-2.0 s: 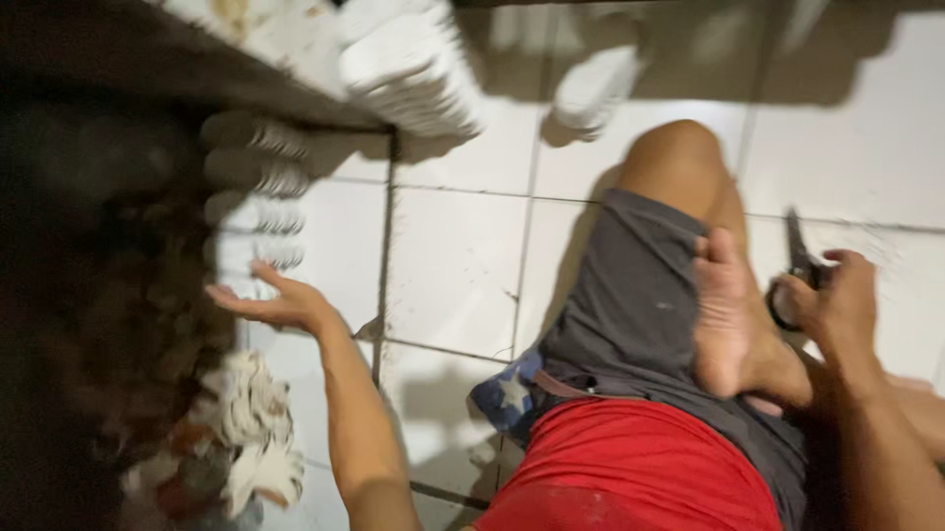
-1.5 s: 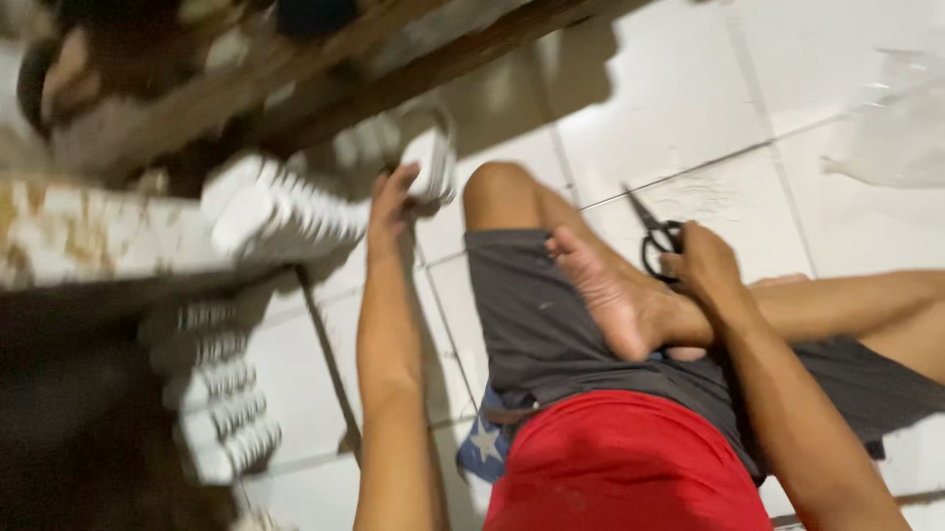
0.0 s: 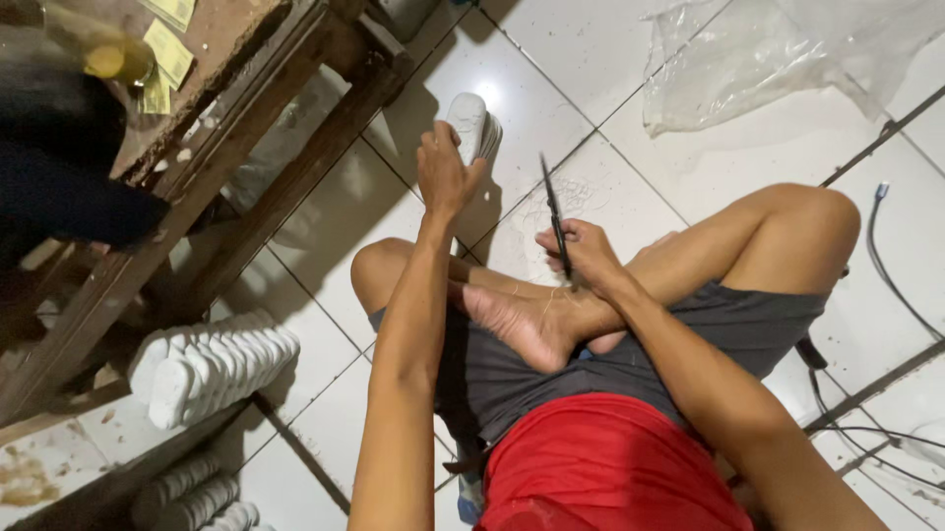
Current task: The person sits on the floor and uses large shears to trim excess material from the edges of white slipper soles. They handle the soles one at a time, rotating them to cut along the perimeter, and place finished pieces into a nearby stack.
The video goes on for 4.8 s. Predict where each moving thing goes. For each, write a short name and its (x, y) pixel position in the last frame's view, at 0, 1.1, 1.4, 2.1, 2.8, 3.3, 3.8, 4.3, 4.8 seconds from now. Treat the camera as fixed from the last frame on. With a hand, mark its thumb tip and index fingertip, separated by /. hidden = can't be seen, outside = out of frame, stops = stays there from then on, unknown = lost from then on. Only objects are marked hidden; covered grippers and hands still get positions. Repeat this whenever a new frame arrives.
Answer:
large black shears: (557, 224) (572, 189) (581, 228) (585, 265) (537, 277) (589, 286) (577, 275) (582, 263) (596, 268)
white slipper sole: hidden hidden (473, 180) (521, 276) (507, 255) (452, 241) (504, 269) (515, 299) (503, 332)
small stack of white soles, patterned tread: (467, 127) (465, 165) (468, 183) stops
small stack of white ribbed soles: (486, 139) (422, 135) stops
left hand: (485, 155)/(456, 130) (488, 205)/(464, 169) (459, 205)/(452, 178) (489, 252)/(510, 206) (509, 261)/(478, 212) (388, 247)/(390, 181) (468, 275)/(459, 210) (479, 286)/(488, 235) (471, 289)/(527, 298)
right hand: (529, 228)/(533, 229) (550, 195)/(551, 203) (564, 242)/(572, 251) (582, 295)/(584, 281) (543, 302)/(556, 295) (587, 336)/(612, 304) (590, 305)/(612, 294) (601, 284)/(621, 269) (610, 289)/(649, 274)

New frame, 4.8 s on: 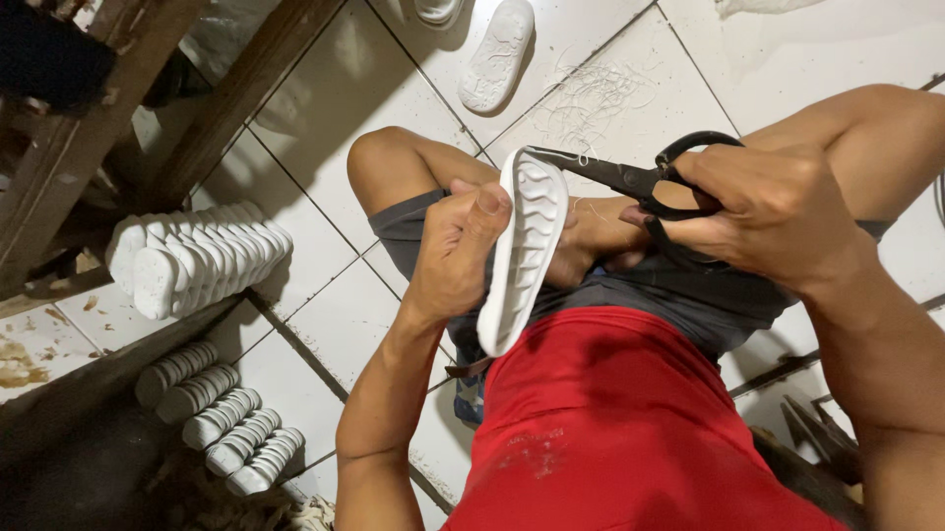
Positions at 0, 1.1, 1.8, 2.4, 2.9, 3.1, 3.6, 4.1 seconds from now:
large black shears: (635, 181) (617, 154) (638, 211) (606, 206) (669, 129) (650, 154) (623, 207) (634, 207)
white slipper sole: (524, 248) (497, 193) (462, 200) (508, 208) (568, 207) (554, 212) (547, 234) (527, 292)
left hand: (494, 195)/(553, 211) (534, 241)/(498, 137) (546, 266)/(485, 155) (571, 319)/(555, 229) (547, 300)/(537, 134) (513, 227)/(500, 121) (519, 212)/(497, 146) (488, 208)/(534, 199)
right hand: (647, 207)/(697, 193) (598, 204)/(593, 206) (626, 261)/(678, 234) (622, 222)/(656, 223) (625, 217)/(612, 196) (619, 229)/(615, 220) (642, 242)/(662, 222) (651, 235)/(684, 204)

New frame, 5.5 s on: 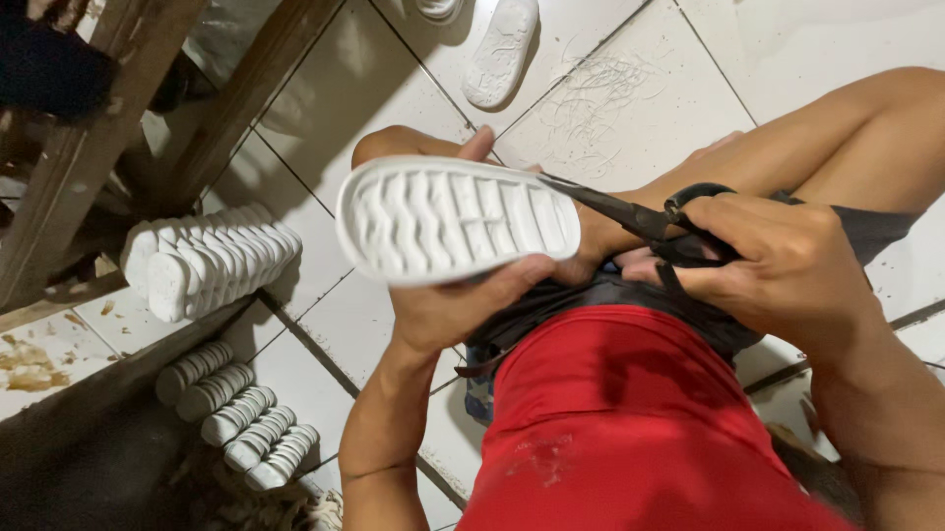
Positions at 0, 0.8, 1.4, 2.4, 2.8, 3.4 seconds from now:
large black shears: (644, 221) (655, 185) (650, 119) (612, 166) (625, 194) (618, 191)
white slipper sole: (458, 220) (503, 227) (556, 132) outside stops
white slipper sole: hidden hidden hidden (441, 84) (513, 160) (556, 230)
left hand: (537, 272)/(476, 172) (547, 244)/(545, 180) (507, 121)/(515, 99) (363, 75)/(363, 16) (449, 154)/(437, 69) (507, 209)/(498, 139)
right hand: (639, 269)/(653, 271) (632, 226)/(643, 195) (616, 161)/(615, 165) (613, 210)/(615, 197) (614, 253)/(643, 212) (644, 222)/(672, 213)

